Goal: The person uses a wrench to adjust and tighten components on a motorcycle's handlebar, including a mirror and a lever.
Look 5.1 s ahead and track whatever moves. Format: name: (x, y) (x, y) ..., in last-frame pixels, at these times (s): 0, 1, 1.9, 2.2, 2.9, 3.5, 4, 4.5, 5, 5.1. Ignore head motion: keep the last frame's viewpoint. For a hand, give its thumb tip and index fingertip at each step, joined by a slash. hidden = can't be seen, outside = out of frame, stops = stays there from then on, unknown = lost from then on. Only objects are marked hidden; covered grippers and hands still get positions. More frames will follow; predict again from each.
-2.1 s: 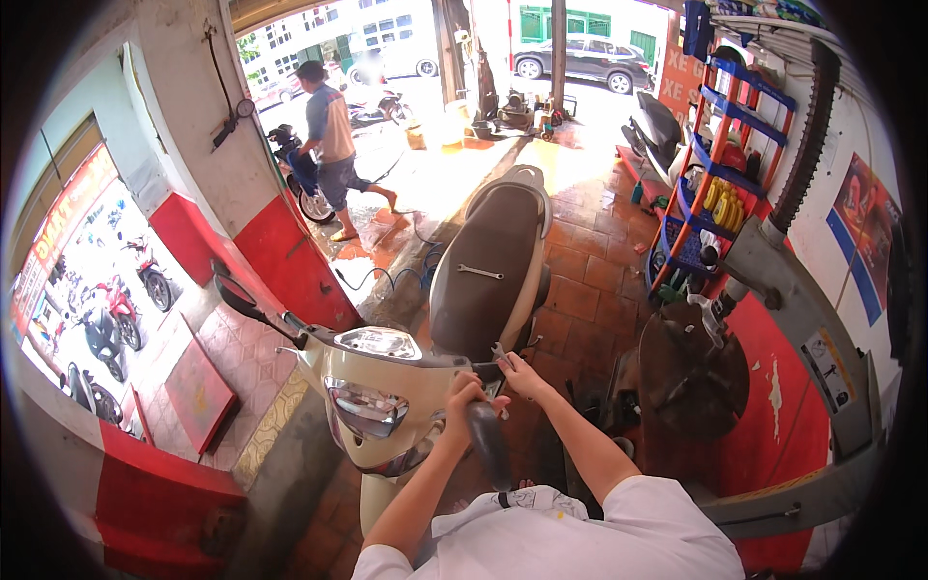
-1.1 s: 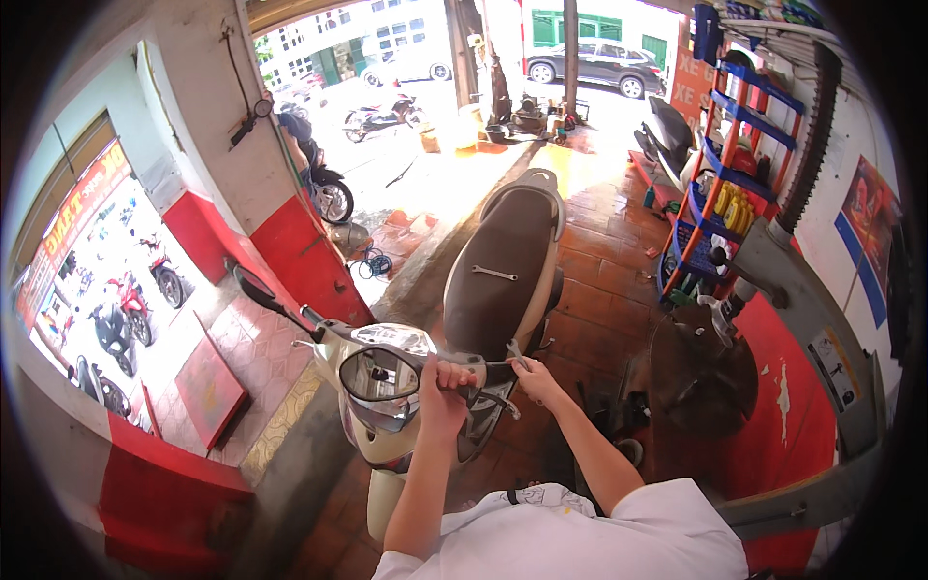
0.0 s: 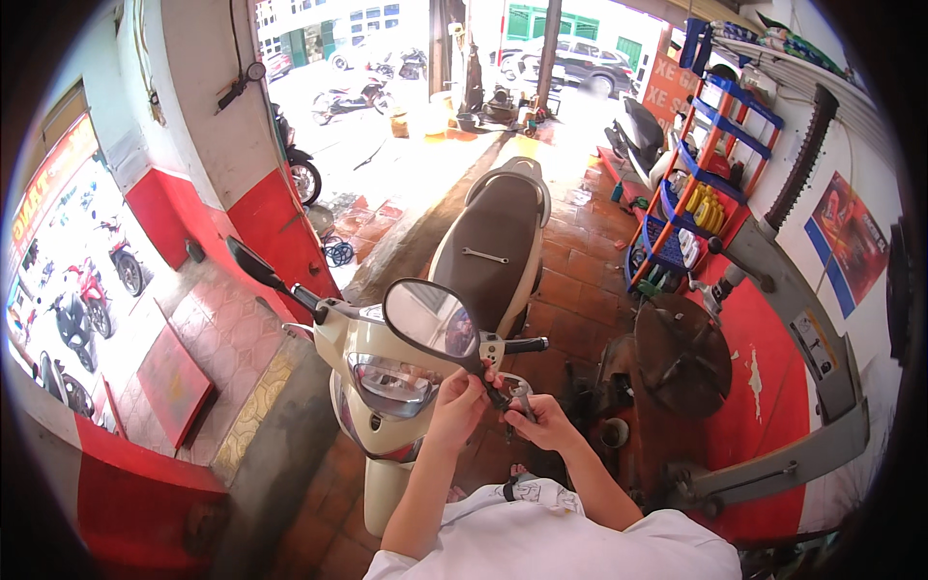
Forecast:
black rear-view mirror: (438, 325) (500, 222) (470, 241) stops
silver open-end wrench: (525, 405) (537, 269) (488, 279) (498, 269) (438, 285) (333, 296) (327, 296) (328, 289) (318, 288) (326, 288)
left hand: (474, 377)/(488, 363) (497, 309)/(493, 309) (480, 310)/(477, 310) (484, 308)/(480, 308) (330, 332)/(320, 332) (326, 325)/(318, 318) (327, 329)/(322, 321) (325, 327)/(320, 322) stops
right hand: (507, 417)/(505, 424) (532, 277)/(531, 286) (483, 284)/(485, 293) (494, 273)/(494, 279) (450, 286)/(444, 294) (342, 319)/(340, 305) (340, 315)/(335, 309) (335, 319)/(335, 315) stops

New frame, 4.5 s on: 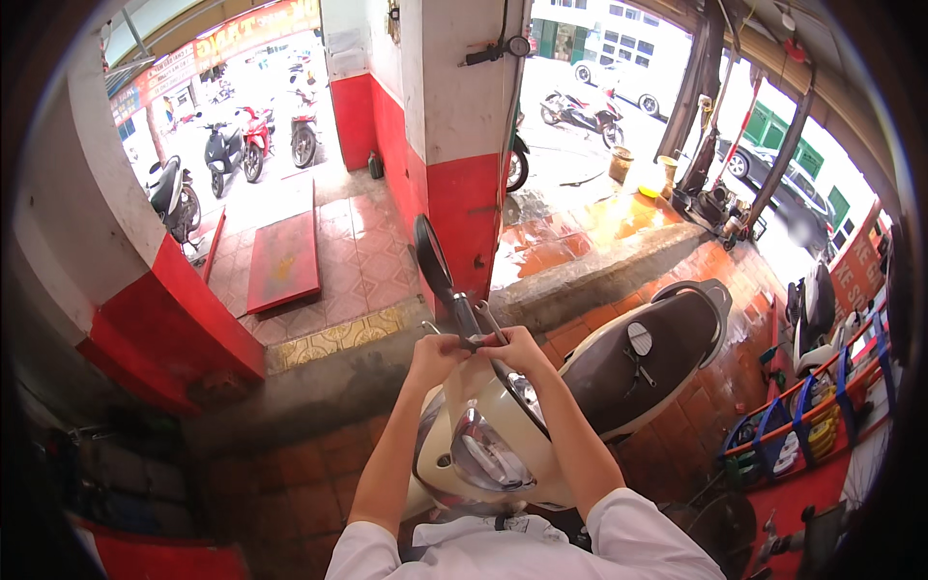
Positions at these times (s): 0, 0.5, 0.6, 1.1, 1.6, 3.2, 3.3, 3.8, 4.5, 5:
silver open-end wrench: (490, 320) (481, 313) (490, 319) (487, 311) (490, 307) (486, 349) stops
left hand: (464, 354)/(462, 346) (464, 349)/(457, 344) (460, 350)/(456, 343) (467, 346)/(461, 339) (466, 341)/(461, 336) (444, 298)/(449, 296) (452, 302)/(450, 299) (449, 304)/(447, 302) (481, 355)/(491, 359) (472, 348)/(491, 351)
right hand: (478, 353)/(481, 348) (474, 343)/(474, 337) (475, 349)/(476, 345) (478, 340)/(477, 336) (479, 335)/(478, 330) (495, 355)/(493, 349) (494, 358)/(491, 349) (481, 360)/(483, 355) (496, 359)/(492, 341) (494, 371)/(492, 353)

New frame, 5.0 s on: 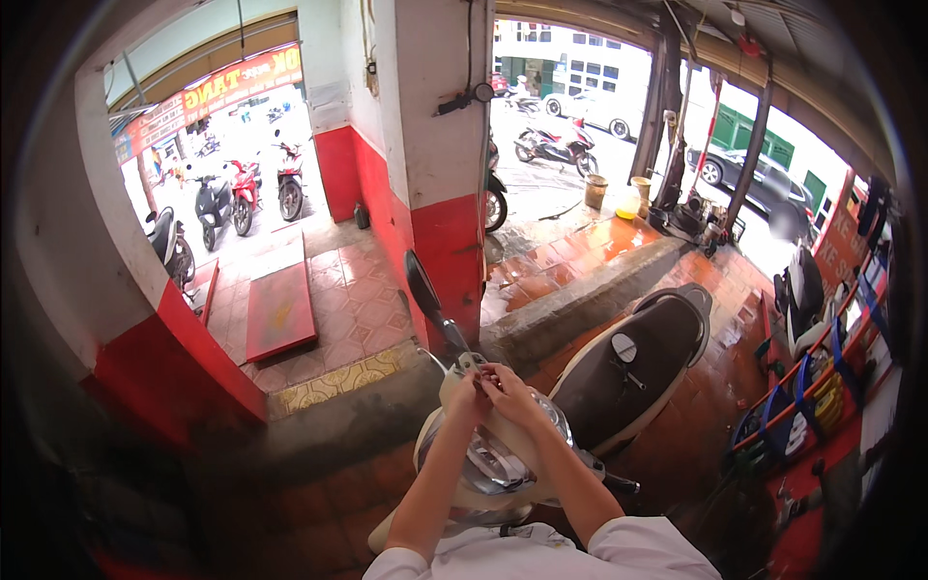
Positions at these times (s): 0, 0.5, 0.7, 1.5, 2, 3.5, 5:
black rear-view mirror: (422, 289) (422, 289) (422, 289) (421, 291) (418, 288) (482, 272) (397, 315)
silver open-end wrench: (474, 370) (479, 377) (471, 377) (444, 379) (446, 379) (435, 418) (447, 426)
left hand: (466, 368)/(484, 369) (470, 366)/(486, 368) (470, 367)/(485, 371) (442, 386)/(454, 387) (450, 385)/(441, 375) (439, 424)/(427, 412) (456, 429)/(445, 414)
right hand: (487, 383)/(484, 368) (488, 391)/(478, 367) (483, 404)/(473, 367) (469, 348)/(464, 335) (430, 319)/(423, 320) (450, 306)/(453, 310) (419, 340)/(422, 335)

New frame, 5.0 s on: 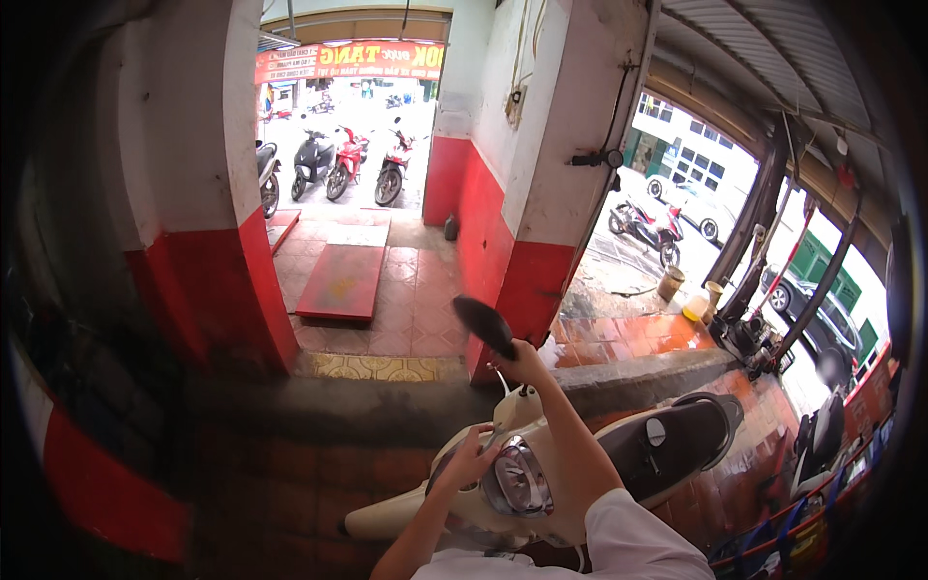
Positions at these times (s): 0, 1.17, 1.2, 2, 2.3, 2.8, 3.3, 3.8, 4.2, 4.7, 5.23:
black rear-view mirror: (486, 326) (553, 313) (566, 315) (521, 308) (593, 342) (475, 357) (570, 319) (514, 401) (525, 308) (547, 314) (580, 314)
right hand: (496, 355)/(499, 353) (532, 330)/(534, 335) (537, 335)/(539, 339) (514, 342)/(515, 341) (548, 354)/(547, 352) (507, 375)/(503, 363) (536, 347)/(536, 343) (523, 394)/(520, 379) (512, 341)/(514, 341) (532, 343)/(531, 339) (564, 339)/(561, 334)

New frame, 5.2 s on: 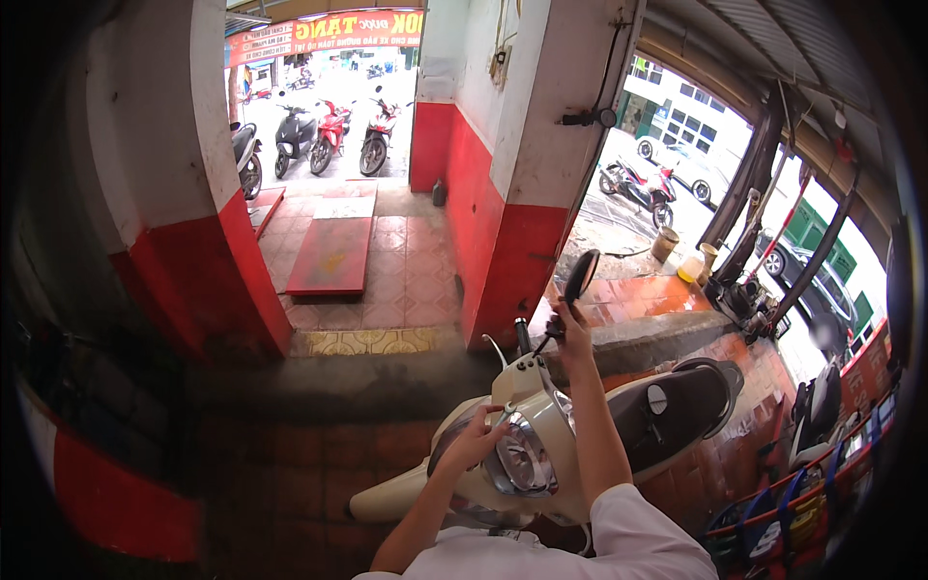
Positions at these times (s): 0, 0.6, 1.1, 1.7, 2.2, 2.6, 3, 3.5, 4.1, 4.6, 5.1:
black rear-view mirror: (579, 280) (659, 367) (724, 448) (694, 418) (679, 400) stops
silver open-end wrench: (499, 419) (548, 421) (618, 454) (619, 446) (630, 450) (630, 449) (635, 452) (633, 451) (618, 427) (626, 420) (628, 418)
silver combination wrench: (658, 432) (658, 432) (658, 432) (658, 432) (658, 432) (658, 432) (655, 434) (656, 434) (658, 434) (660, 440) (691, 463)
left hand: (506, 425)/(501, 410) (543, 434)/(546, 408) (616, 459)/(624, 459) (629, 449)/(631, 447) (640, 452)/(641, 450) (640, 450)/(641, 449) (645, 454)/(645, 452) (640, 453)/(640, 452) (623, 427)/(615, 425) (641, 441)/(639, 435) (644, 444)/(640, 435)
right hand: (563, 307)/(559, 301) (636, 398)/(631, 393) (705, 468)/(699, 471) (668, 437)/(666, 437) (658, 421)/(657, 423) (654, 438)/(657, 433) (644, 449)/(649, 445) (646, 451)/(649, 445) (644, 452)/(649, 448) (649, 457)/(647, 457) (683, 488)/(682, 491)

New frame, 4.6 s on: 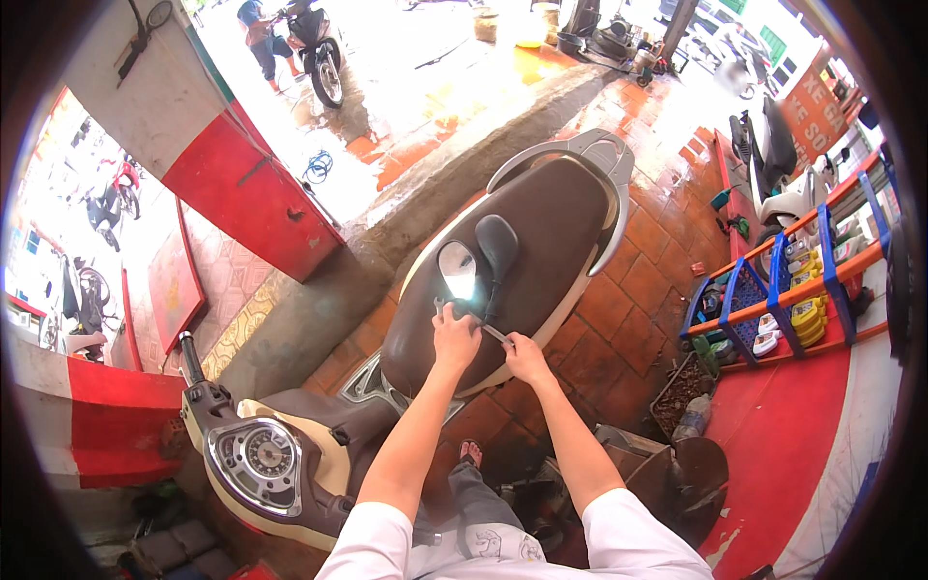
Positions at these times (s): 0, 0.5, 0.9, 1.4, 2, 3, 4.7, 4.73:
silver open-end wrench: (439, 312) (439, 308) (439, 346) stops
silver combination wrench: (494, 333) (560, 360) (510, 349) (301, 549) outside outside (363, 575) (363, 576)
left hand: (478, 332)/(471, 324) (483, 336)/(473, 323) (463, 331)/(460, 303) (353, 503)/(368, 484) (343, 575)/(354, 570) (308, 550)/(305, 539) (338, 531)/(328, 518) (342, 535)/(341, 526)
right hand: (506, 345)/(508, 341) (580, 379)/(581, 383) (542, 375)/(543, 377) (400, 514)/(395, 511) outside/(352, 579) outside (384, 544)/(410, 543) (384, 544)/(409, 542)

